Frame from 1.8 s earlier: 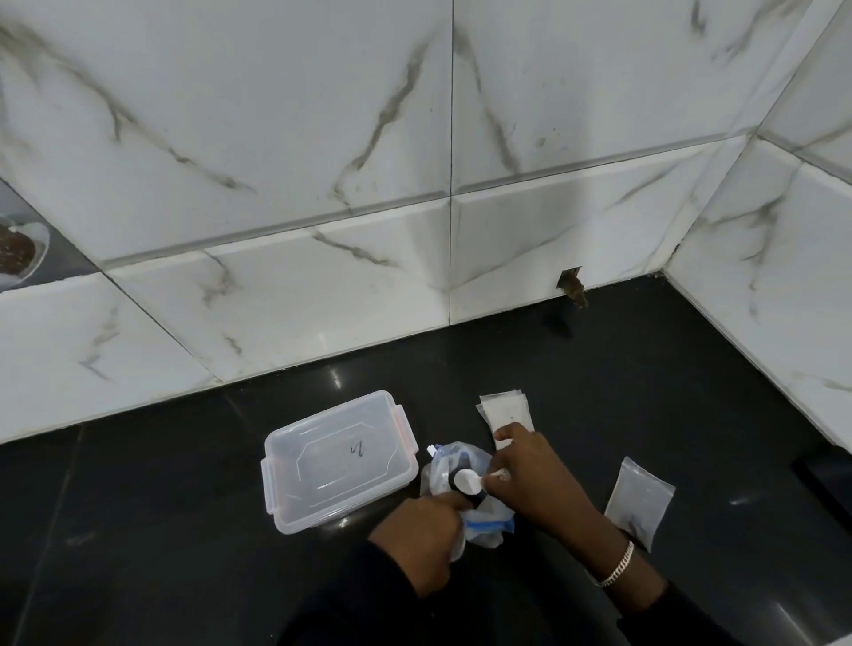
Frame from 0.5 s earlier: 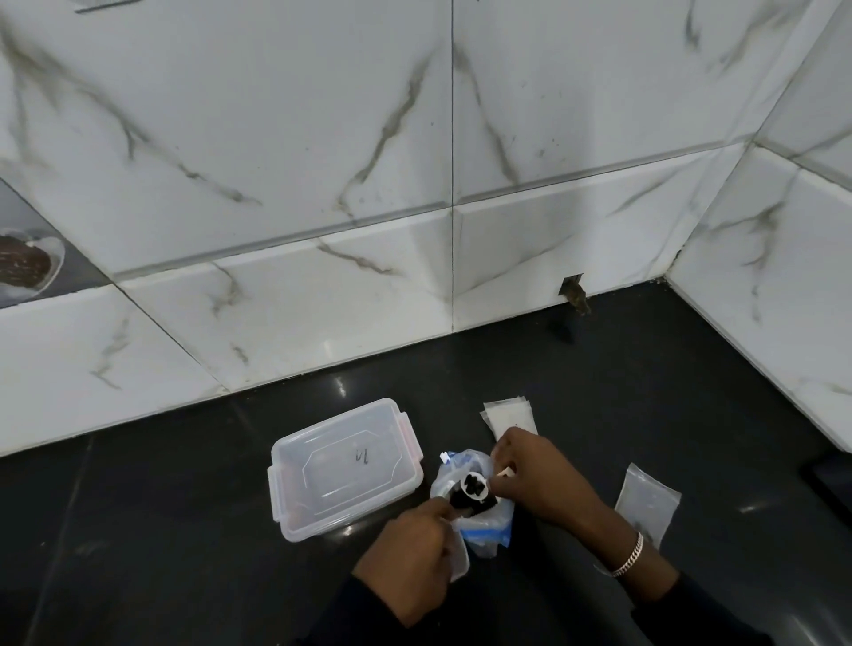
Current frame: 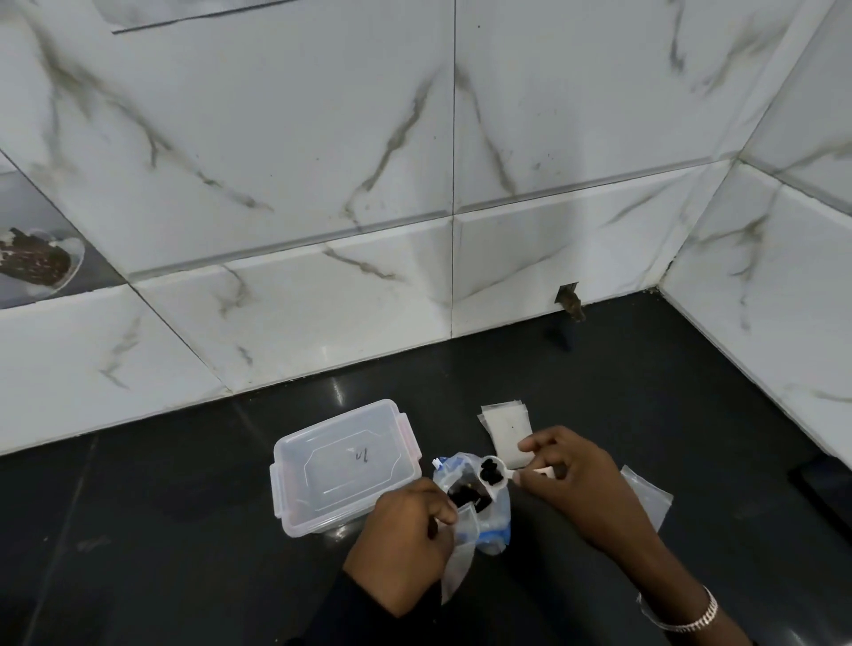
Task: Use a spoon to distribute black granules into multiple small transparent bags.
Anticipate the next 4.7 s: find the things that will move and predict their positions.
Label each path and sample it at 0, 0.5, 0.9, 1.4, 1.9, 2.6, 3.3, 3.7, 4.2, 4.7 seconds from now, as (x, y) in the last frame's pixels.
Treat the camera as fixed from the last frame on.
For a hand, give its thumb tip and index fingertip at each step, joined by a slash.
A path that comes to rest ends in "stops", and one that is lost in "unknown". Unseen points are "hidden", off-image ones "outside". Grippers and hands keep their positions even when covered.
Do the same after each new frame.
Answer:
white plastic spoon: (514, 473) (498, 518) (500, 502) (481, 512) stops
small transparent zip bag: (459, 553) (478, 549) (477, 542) (456, 571) (527, 521) (653, 491) (630, 522) (639, 510) stops
left hand: (454, 521)/(464, 521) (467, 498)/(475, 490) (462, 500)/(471, 493) (445, 539)/(474, 541) (545, 488)/(552, 449) (673, 471)/(664, 469) (630, 481)/(610, 474) (501, 414)/(492, 397) (488, 416)/(496, 414) (517, 417)/(499, 412)
right hand: (516, 475)/(526, 485) (497, 536)/(505, 532) (503, 518)/(507, 515) (485, 470)/(498, 473) (548, 520)/(554, 518) (711, 470)/(708, 477) (660, 475)/(678, 470) (519, 424)/(518, 396) (521, 428)/(513, 407) (522, 441)/(526, 420)

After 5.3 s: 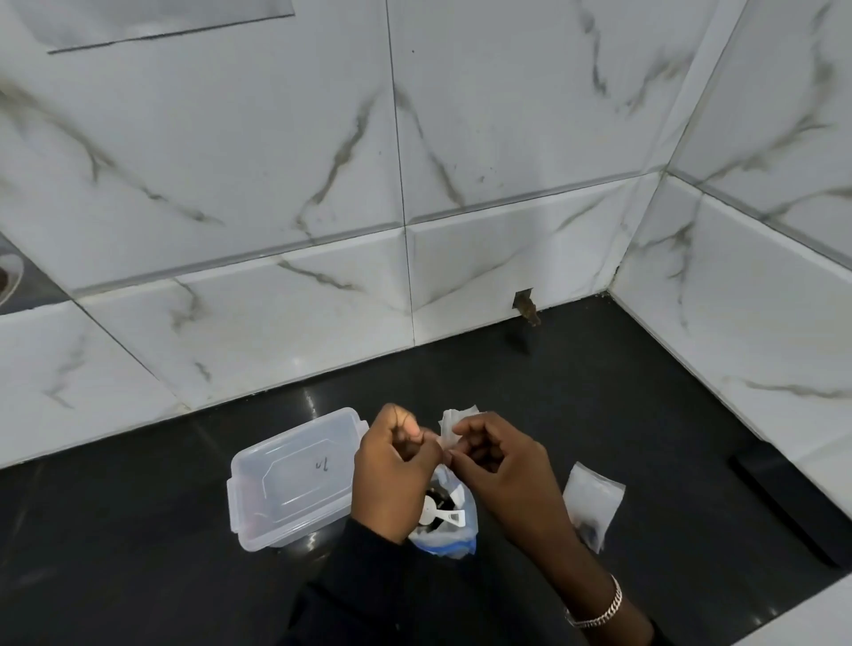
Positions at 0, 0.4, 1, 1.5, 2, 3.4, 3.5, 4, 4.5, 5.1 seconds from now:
white plastic spoon: (438, 514) (438, 514) (440, 518) (441, 492) hidden (459, 478) (460, 473) (468, 472) (481, 450) (465, 493)
large plastic bag with blue zipper: (449, 517) (449, 517) (429, 505) (429, 501) (448, 506) (424, 495) (428, 484) (424, 487) (417, 529) (417, 529)
small transparent zip bag: (443, 456) (435, 448) (407, 595) (422, 568) (435, 533) (420, 525) (415, 524) (432, 547) (454, 528) (456, 524)
left hand: (432, 444)/(417, 441) (413, 453)/(442, 441) (396, 552)/(413, 564) (416, 534)/(425, 524) (425, 479)/(443, 478) (408, 457)/(430, 464) (405, 473)/(422, 481) (426, 521)/(441, 529) (434, 476)/(443, 482) (440, 477)/(436, 469)
right hand: (449, 456)/(453, 435) (455, 447)/(442, 446) (436, 521)/(444, 505) (451, 485)/(448, 478) (450, 498)/(458, 507) (462, 481)/(463, 479) (471, 467)/(469, 469) (490, 459)/(488, 473) (514, 445)/(497, 452) (475, 520)/(465, 499)

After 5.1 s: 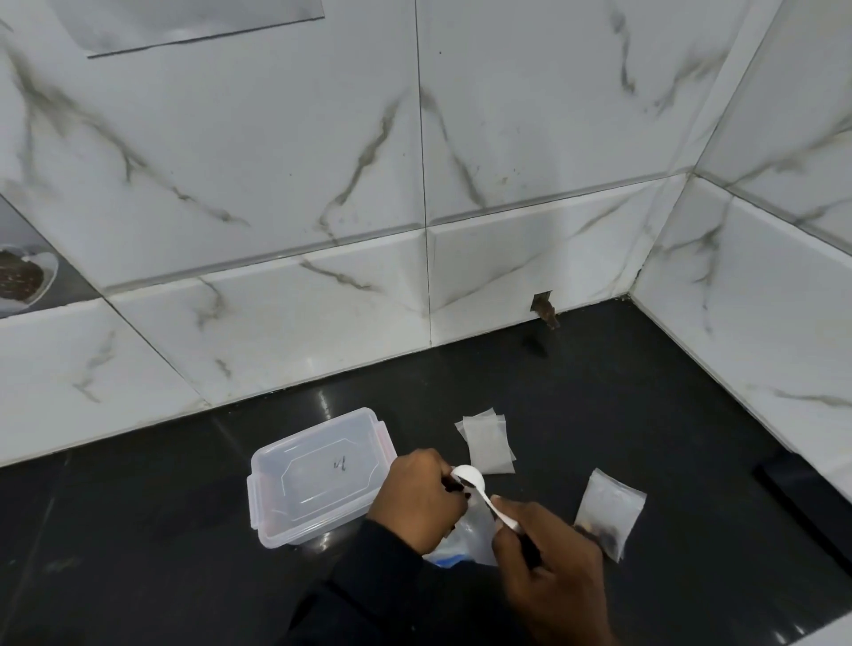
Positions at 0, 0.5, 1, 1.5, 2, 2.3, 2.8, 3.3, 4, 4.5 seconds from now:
white plastic spoon: (486, 498) (478, 510) (489, 478) (451, 507) (468, 477) (478, 488) (473, 485) (469, 482) (484, 469) (455, 497)
large plastic bag with blue zipper: (459, 543) (459, 543) (459, 543) (419, 517) (442, 483) (447, 483) (460, 483) (434, 502) (443, 487) (443, 487)
small transparent zip bag: (477, 529) (471, 533) (447, 537) (438, 614) (442, 551) (455, 572) (445, 565) (418, 590) (444, 535) (447, 532)
left hand: (461, 481)/(456, 473) (458, 491)/(451, 471) (426, 503)/(438, 499) (448, 585)/(451, 575) (441, 571)/(459, 555) (450, 545)/(466, 533) (430, 547)/(451, 518) (399, 582)/(418, 561) (431, 498)/(446, 484) (433, 496)/(444, 483)
right hand: (498, 526)/(487, 504) (485, 554)/(476, 522) (513, 495)/(496, 488) (454, 505)/(452, 502) (485, 488)/(474, 501) (479, 495)/(468, 505) (503, 477)/(498, 501) (493, 475)/(494, 497) (516, 468)/(499, 478) (469, 525)/(461, 509)

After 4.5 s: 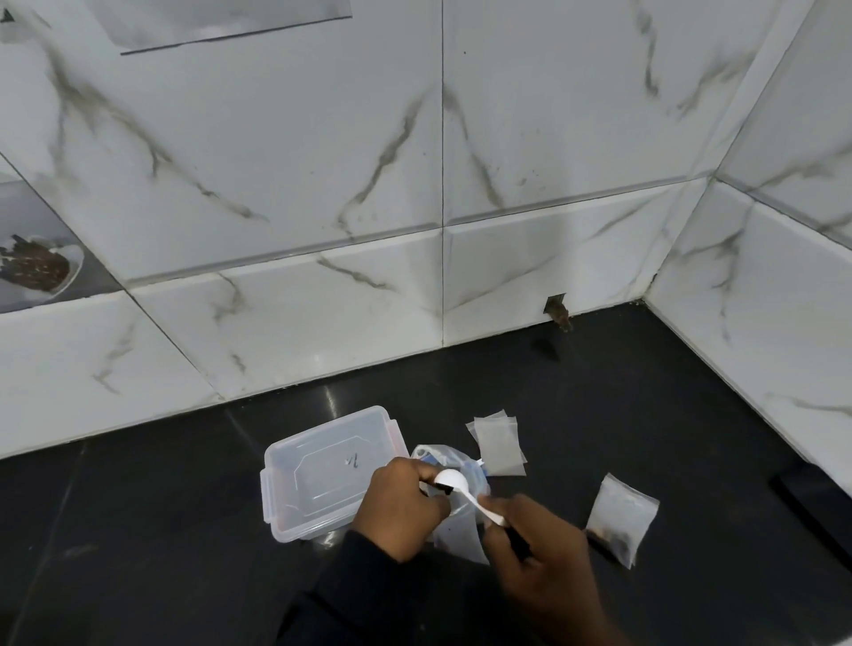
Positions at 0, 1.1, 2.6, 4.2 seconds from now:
white plastic spoon: (470, 497) (456, 510) (467, 499) hidden
small transparent zip bag: (461, 531) (449, 529) (627, 525) (622, 525)
small transparent zip bag: hidden hidden (517, 442) (489, 464)
left hand: (447, 496)/(458, 483) (445, 500)/(444, 474) (623, 494)/(613, 511) (483, 439)/(466, 437)
right hand: (485, 526)/(476, 509) (473, 549)/(461, 511) (654, 508)/(651, 528) (508, 483)/(515, 481)

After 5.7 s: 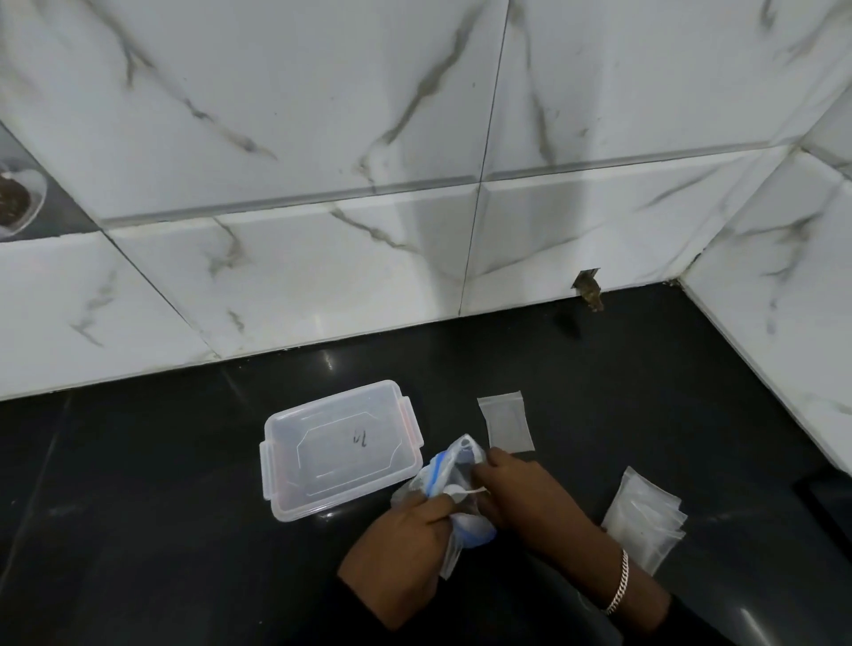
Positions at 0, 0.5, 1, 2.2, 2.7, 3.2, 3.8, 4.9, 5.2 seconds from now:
white plastic spoon: (465, 493) (478, 479) (493, 465) (517, 516) (506, 534) (500, 533) (497, 488) hidden hidden
large plastic bag with blue zipper: (453, 486) (495, 510) (480, 478) (489, 480) (489, 480) (489, 480) (444, 499) (475, 475) (496, 490)
small transparent zip bag: (451, 553) (470, 531) (463, 542) (498, 532) (488, 529) (504, 535) (470, 563) (492, 553) (496, 548)
left hand: (430, 558)/(444, 533) (475, 494)/(480, 493) (459, 509)/(465, 512) (472, 490)/(467, 486) (473, 491)/(471, 478) (480, 499)/(473, 471) (461, 538)/(465, 492) (483, 524)/(483, 494) (486, 489)/(491, 457)
right hand: (473, 494)/(471, 475) (507, 499)/(515, 512) (506, 468)/(512, 474) (514, 526)/(529, 550) (498, 561)/(505, 555) (500, 563)/(507, 559) (500, 501)/(503, 506) (497, 499)/(501, 495) (508, 492)/(513, 505)

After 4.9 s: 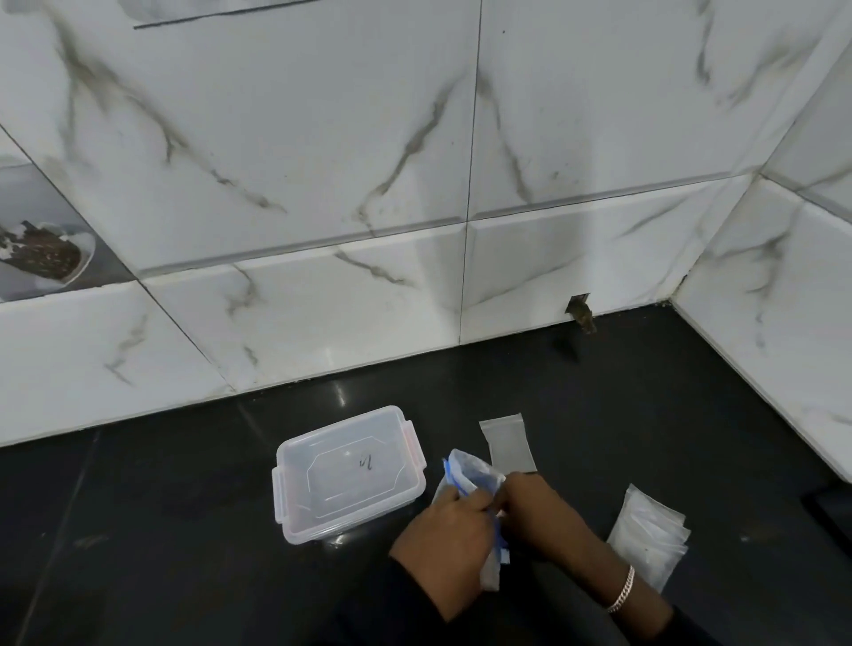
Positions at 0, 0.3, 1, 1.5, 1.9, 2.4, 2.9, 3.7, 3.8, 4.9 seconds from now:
large plastic bag with blue zipper: (473, 493) (492, 505) (472, 486) (476, 493) (472, 495) (484, 516) (473, 489) (463, 496) (462, 494) (492, 479)
small transparent zip bag: (491, 569) (494, 561) (479, 554) (469, 542) (473, 543) (471, 566) (454, 539) (475, 570) (474, 572) (476, 536)
left hand: (482, 540)/(483, 512) (482, 504)/(487, 474) (478, 595)/(464, 557) (465, 511)/(470, 481) (473, 528)/(468, 480) (466, 488)/(485, 472) (452, 520)/(459, 484) (462, 560)/(466, 545) (462, 554)/(464, 538) (464, 518)/(482, 493)
right hand: (498, 519)/(502, 516) (507, 510)/(513, 523) (485, 505)/(488, 488) (494, 495)/(506, 510) (485, 493)/(492, 484) (500, 518)/(505, 516) (503, 482)/(503, 489) unknown

